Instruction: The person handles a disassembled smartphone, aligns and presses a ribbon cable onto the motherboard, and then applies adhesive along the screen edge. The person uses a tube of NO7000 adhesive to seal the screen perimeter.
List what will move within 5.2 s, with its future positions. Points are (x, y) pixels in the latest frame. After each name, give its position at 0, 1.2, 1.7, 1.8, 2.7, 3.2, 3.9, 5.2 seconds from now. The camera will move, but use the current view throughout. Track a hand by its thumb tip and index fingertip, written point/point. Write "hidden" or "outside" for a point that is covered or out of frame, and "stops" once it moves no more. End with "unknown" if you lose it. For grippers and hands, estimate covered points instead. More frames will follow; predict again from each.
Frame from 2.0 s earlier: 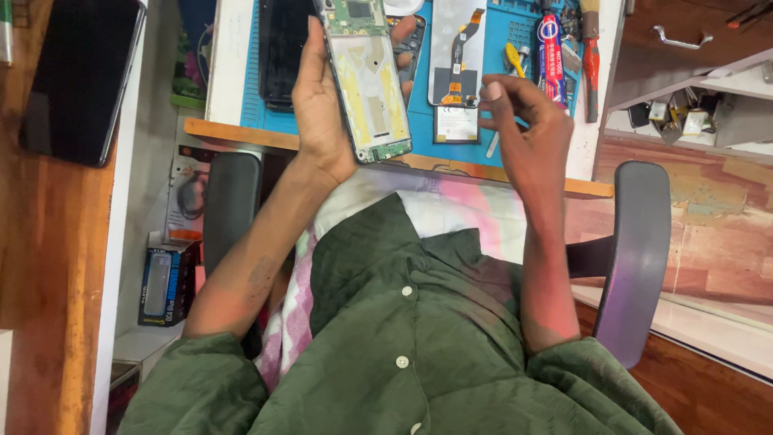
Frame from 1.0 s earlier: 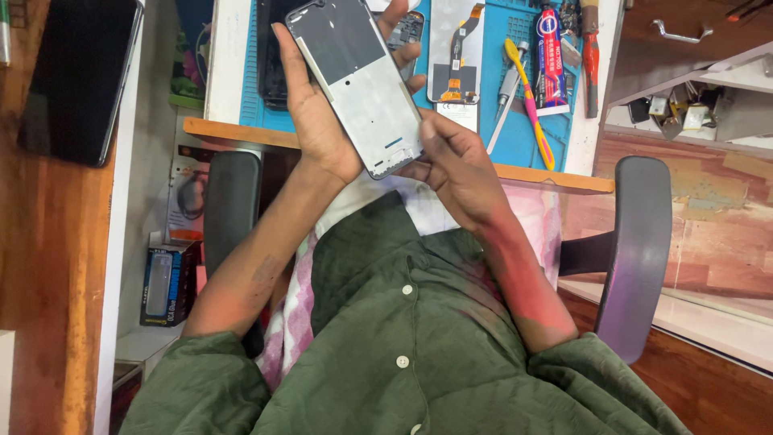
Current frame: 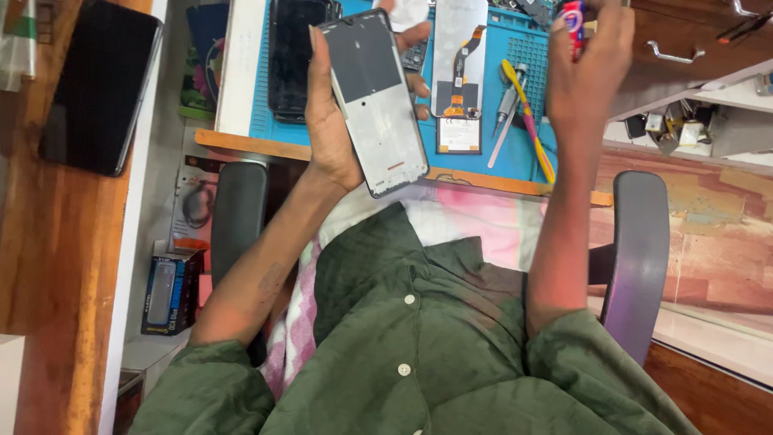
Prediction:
smartphone mid-frame chassis: (372, 104) (377, 109) (398, 144) (410, 143) (427, 147) stops
red and blue NO.7000 adhesive tube: (572, 27) (555, 135) (554, 127) (527, 133) (532, 153) (521, 146) stops
left hand: (302, 44)/(388, 10) (336, 41)/(408, 52) (383, 64)/(445, 98) (391, 67)/(456, 82) (405, 84)/(449, 51) (410, 89)/(454, 58) stops
right hand: (559, 21)/(581, 4) (535, 136)/(563, 125) (534, 136)/(564, 99) (517, 162)/(546, 106) (566, 180)/(535, 117) (543, 162)/(521, 110) (543, 160)/(520, 114) (548, 152)/(522, 107)

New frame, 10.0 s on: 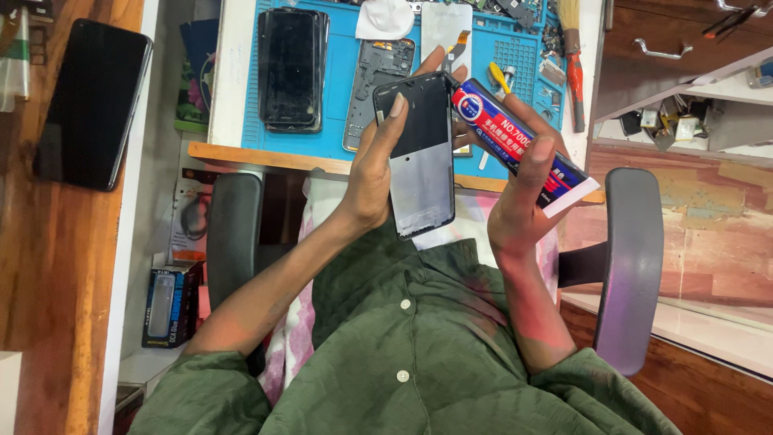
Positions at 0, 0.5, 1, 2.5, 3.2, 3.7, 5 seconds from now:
smartphone mid-frame chassis: (418, 155) (418, 154) (418, 155) (414, 153) (406, 144) (473, 151) (421, 140)
red and blue NO.7000 adhesive tube: (522, 144) (521, 143) (520, 143) (511, 154) (516, 144) (594, 82) (446, 184)
left hand: (396, 97)/(437, 56) (395, 98)/(436, 56) (395, 98)/(436, 55) (393, 99)/(432, 53) (347, 126)/(358, 53) (322, 97)/(406, 51) (388, 108)/(445, 61)
right hand: (544, 148)/(520, 104) (544, 145)/(517, 107) (543, 144)/(518, 108) (524, 149)/(515, 111) (564, 159)/(521, 119) (656, 87)/(580, 71) (466, 172)/(432, 148)

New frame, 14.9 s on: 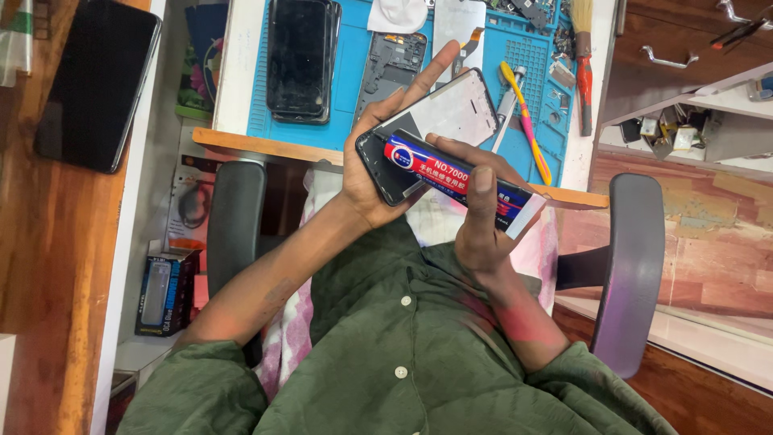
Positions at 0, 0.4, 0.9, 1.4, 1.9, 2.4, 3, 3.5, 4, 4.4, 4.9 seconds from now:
red and blue NO.7000 adhesive tube: (461, 180) (466, 177) (465, 179) (469, 173) (468, 174) (466, 177) (470, 173) (473, 169) (466, 174) (472, 171) (474, 171)
left hand: (398, 93)/(451, 56) (398, 94)/(453, 55) (397, 93)/(451, 54) (399, 91)/(453, 53) (398, 91)/(451, 54) (397, 91)/(451, 53) (397, 90)/(449, 51) (395, 84)/(450, 46) stops
right hand: (485, 167)/(448, 144) (490, 164)/(452, 141) (488, 165)/(452, 141) (492, 161)/(453, 137) (490, 161)/(452, 137) (489, 167)/(450, 142) (496, 160)/(456, 136) (496, 158)/(457, 134) (491, 159)/(452, 136) (495, 158)/(458, 132) (498, 158)/(460, 133)

